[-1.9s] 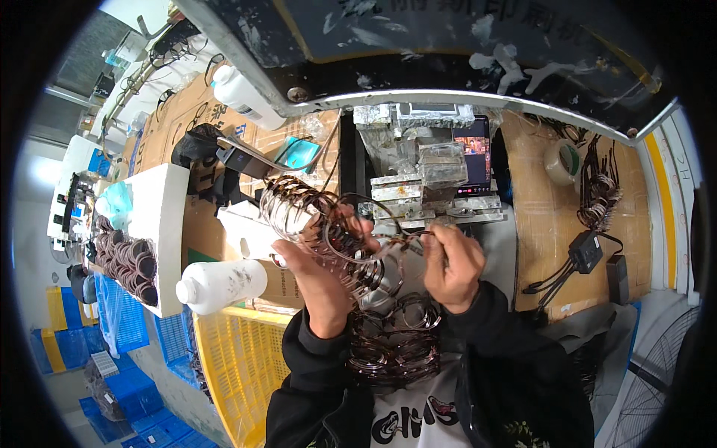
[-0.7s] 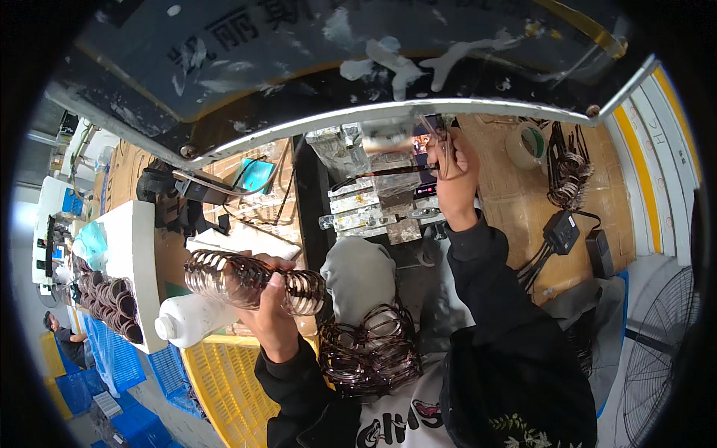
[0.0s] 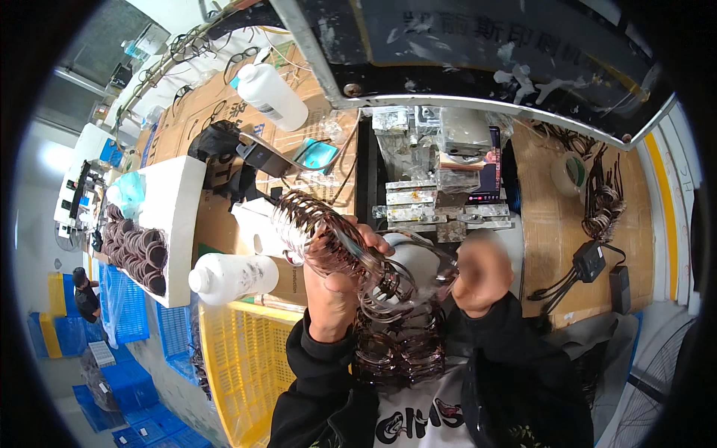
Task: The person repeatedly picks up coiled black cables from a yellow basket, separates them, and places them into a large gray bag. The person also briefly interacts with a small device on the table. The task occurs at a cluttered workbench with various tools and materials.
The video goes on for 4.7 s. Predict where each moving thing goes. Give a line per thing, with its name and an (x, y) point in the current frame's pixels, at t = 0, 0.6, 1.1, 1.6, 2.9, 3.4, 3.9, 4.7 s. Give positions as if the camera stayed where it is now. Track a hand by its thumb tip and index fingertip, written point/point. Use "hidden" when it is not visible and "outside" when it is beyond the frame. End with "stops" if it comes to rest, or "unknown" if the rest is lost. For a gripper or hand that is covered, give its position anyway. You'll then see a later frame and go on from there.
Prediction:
stack of brown eyeglass frames: (336, 246) (330, 254) (232, 361) (320, 340) hidden hidden hidden hidden
tortoiseshell eyeglass frame: hidden hidden (395, 318) (415, 309) (544, 263) (496, 176) (486, 174) (340, 243)
left hand: (333, 285)/(353, 225) (384, 320)/(345, 211) (255, 359)/(216, 343) (340, 322)/(340, 320) (295, 341)/(299, 338) (380, 325)/(371, 305) (375, 278)/(381, 258) (343, 250)/(344, 220)
right hand: (468, 251)/(464, 241) (432, 281)/(404, 260) (424, 319)/(422, 295) (435, 312)/(435, 288) (541, 236)/(542, 228) (494, 156)/(487, 145) (500, 171)/(498, 158) (424, 318)/(427, 308)

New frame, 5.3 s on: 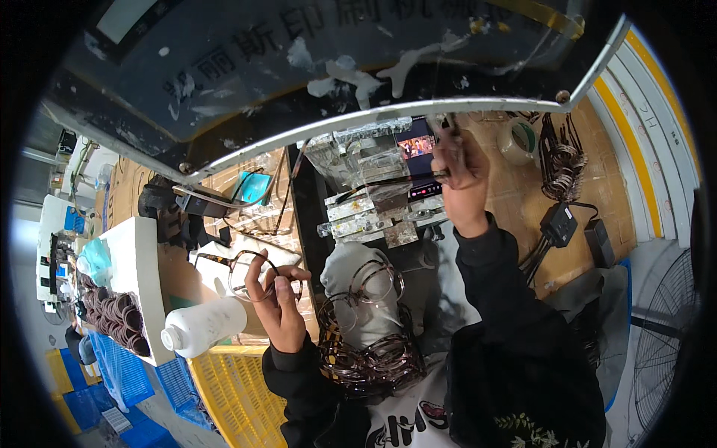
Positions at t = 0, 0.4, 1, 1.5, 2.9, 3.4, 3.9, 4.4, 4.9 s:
stack of brown eyeglass frames: hidden hidden (262, 286) (241, 285) (242, 269) (239, 254) (276, 254) (270, 294) (281, 297)
tortoiseshell eyeglass frame: (358, 293) (358, 293) (350, 294) (456, 156) hidden hidden hidden hidden hidden
tortoiseshell eyeglass frame: hidden hidden hidden (362, 299) (474, 198) (422, 159) (453, 246) (524, 263) (417, 299)
left hand: (280, 276)/(264, 253) (227, 303)/(268, 256) (281, 288)/(260, 256) (254, 284)/(243, 261) (251, 258)/(219, 242) (246, 243)/(221, 223) (329, 253)/(294, 228) (347, 292)/(305, 267) (232, 336)/(297, 257)
right hand: (454, 143)/(438, 137) (427, 143)/(415, 136) (364, 269)/(361, 260) (456, 153)/(448, 140) (479, 186)/(469, 190) (424, 137)/(414, 159) (461, 190)/(435, 195) (490, 220)/(481, 233) (461, 244)/(441, 248)

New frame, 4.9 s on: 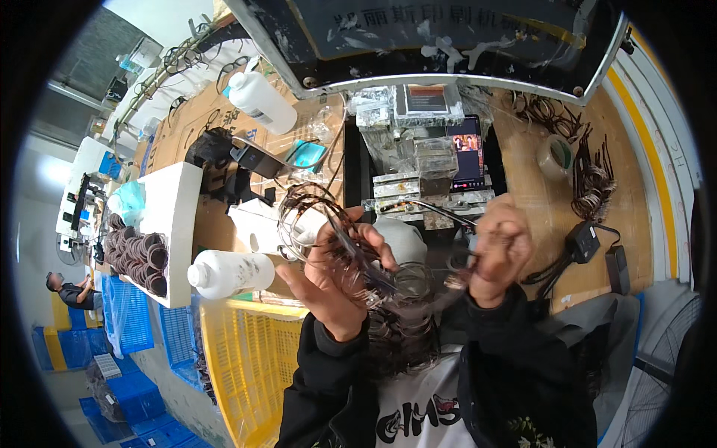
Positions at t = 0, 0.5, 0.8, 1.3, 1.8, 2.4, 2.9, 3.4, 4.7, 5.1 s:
stack of brown eyeglass frames: (330, 241) (290, 247) (293, 241) (302, 240) (328, 215) (276, 249) (291, 250) (324, 223) (292, 254) (315, 235)
tortoiseshell eyeglass frame: hidden (388, 280) (424, 259) (473, 152) (372, 239) hidden hidden hidden hidden hidden
tortoiseshell eyeglass frame: hidden hidden hidden hidden hidden (485, 193) (481, 153) (356, 251) hidden hidden
tortoiseshell eyeglass frame: hidden hidden hidden hidden hidden hidden (390, 285) hidden (472, 148) (456, 231)
left hand: (275, 268)/(351, 210) (321, 240)/(289, 208) (319, 232)/(294, 212) (313, 235)/(299, 211) (345, 235)/(350, 186) (287, 237)/(262, 215) (259, 240)/(282, 211) (279, 238)/(340, 189) (262, 251)/(278, 219) (260, 244)/(316, 201)
right hand: (498, 220)/(480, 224) (414, 281)/(419, 273) (462, 240)/(461, 234) (475, 137)/(464, 133) (415, 230)/(415, 220) (493, 187)/(485, 182) (480, 141)/(473, 132) (420, 226)/(409, 208) (476, 136)/(463, 137) (471, 197)/(464, 191)

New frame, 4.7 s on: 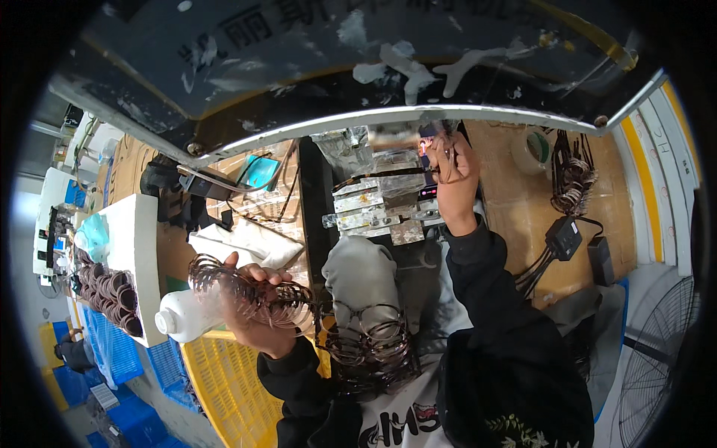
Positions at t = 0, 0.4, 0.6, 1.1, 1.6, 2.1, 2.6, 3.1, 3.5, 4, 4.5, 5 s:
stack of brown eyeglass frames: (252, 291) (271, 273) (280, 272) (247, 320) (265, 372) hidden hidden hidden hidden hidden hidden hidden
tortoiseshell eyeglass frame: (440, 157) (425, 261) (320, 289) hidden hidden hidden hidden hidden hidden hidden hidden hidden
tortoiseshell eyeglass frame: hidden hidden hidden hidden (379, 295) (379, 277) (515, 178) (446, 153) (405, 292) (237, 332) (261, 339) (257, 324)
left hand: (221, 293)/(233, 255) (215, 292)/(269, 234) (225, 303)/(283, 229) (296, 349)/(223, 276) (267, 359)/(264, 360) (320, 331)/(318, 335) (270, 356)/(273, 356) (347, 321)/(335, 316) (379, 358)/(345, 278) (257, 350)/(247, 312) (287, 341)/(269, 324) (283, 319)/(260, 302)
right hand: (444, 139)/(429, 140) (441, 215)/(432, 208) (386, 256)/(387, 246) (374, 279)/(377, 268) (401, 287)/(407, 284) (403, 272)/(409, 269) (500, 187)/(490, 176) (443, 140)/(436, 132) (424, 261)/(422, 253) outside/(512, 439) outside (400, 332)/(405, 322)

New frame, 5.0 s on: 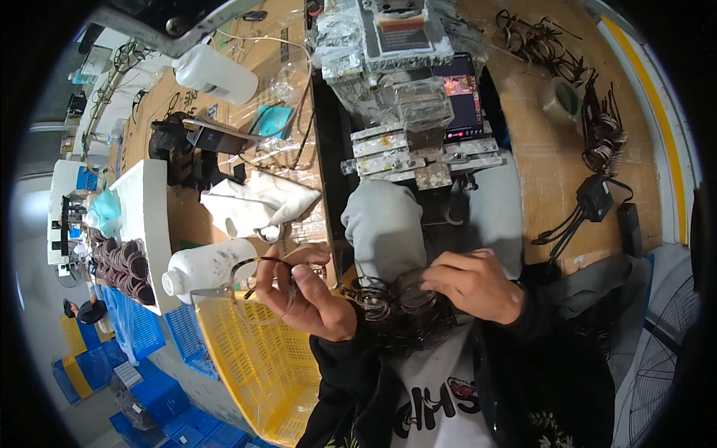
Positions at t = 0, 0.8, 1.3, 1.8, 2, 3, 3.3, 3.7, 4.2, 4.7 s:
stack of brown eyeglass frames: hidden hidden hidden (334, 250) (331, 249) (308, 245) (291, 259) (261, 280) (275, 267) (296, 234)
tortoiseshell eyeglass frame: (267, 278) (268, 288) (292, 235) hidden hidden hidden hidden hidden hidden hidden
tortoiseshell eyeglass frame: (392, 293) (466, 89) (450, 110) hidden hidden hidden hidden hidden hidden hidden
tortoiseshell eyeglass frame: hidden hidden hidden hidden hidden hidden (386, 298) (412, 274) (460, 96) (423, 218)
left hand: (296, 271)/(271, 253) (285, 286)/(259, 263) (258, 263)/(284, 210) (366, 282)/(344, 216) (324, 270)/(337, 220) (324, 249)/(296, 203) (302, 259)/(276, 219) (268, 283)/(242, 245) (288, 270)/(261, 236) (258, 273)/(307, 188)
right hand: (426, 287)/(432, 275) (489, 72)/(474, 93) (476, 99)/(458, 112) (469, 157)/(472, 136) (480, 120)/(481, 95) (480, 142)/(481, 132) (410, 286)/(402, 269) (452, 239)/(449, 230) (466, 77)/(453, 72) (444, 185)/(438, 172)

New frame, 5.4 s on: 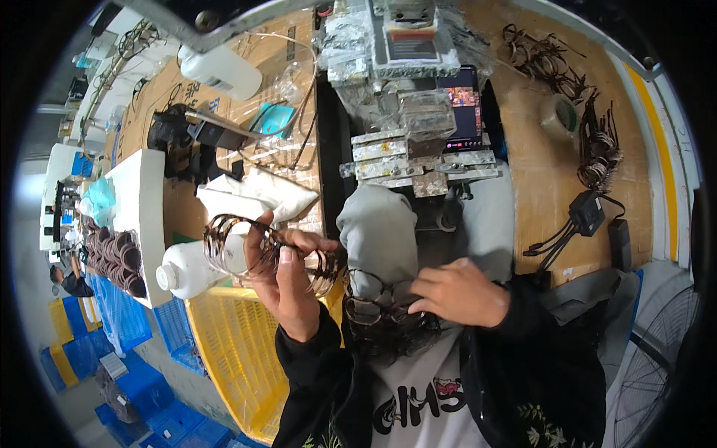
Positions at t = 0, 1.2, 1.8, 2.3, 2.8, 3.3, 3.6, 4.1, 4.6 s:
stack of brown eyeglass frames: (274, 253) (300, 237) (254, 263) (242, 284) (259, 291) (296, 248) (314, 250) (303, 251) (304, 263)
tortoiseshell eyeglass frame: (387, 291) (468, 199) hidden hidden hidden hidden hidden hidden hidden
tortoiseshell eyeglass frame: hidden (393, 282) (392, 284) (399, 267) (469, 98) (501, 188) (562, 162) (556, 260) (384, 269)
left hand: (287, 253)/(267, 213) (241, 271)/(308, 198) (275, 261)/(233, 221) (255, 286)/(210, 247) (278, 297)/(237, 254) (254, 271)/(299, 206) (353, 297)/(349, 215) (250, 297)/(304, 213) (354, 301)/(324, 214)
right hand: (415, 304)/(422, 290) (467, 159)/(464, 148) (408, 269)/(405, 257) (442, 247)/(436, 240) (477, 88)/(461, 83) (510, 158)/(493, 143) (535, 165)/(516, 167) (515, 209)/(516, 206) (417, 241)/(413, 234)

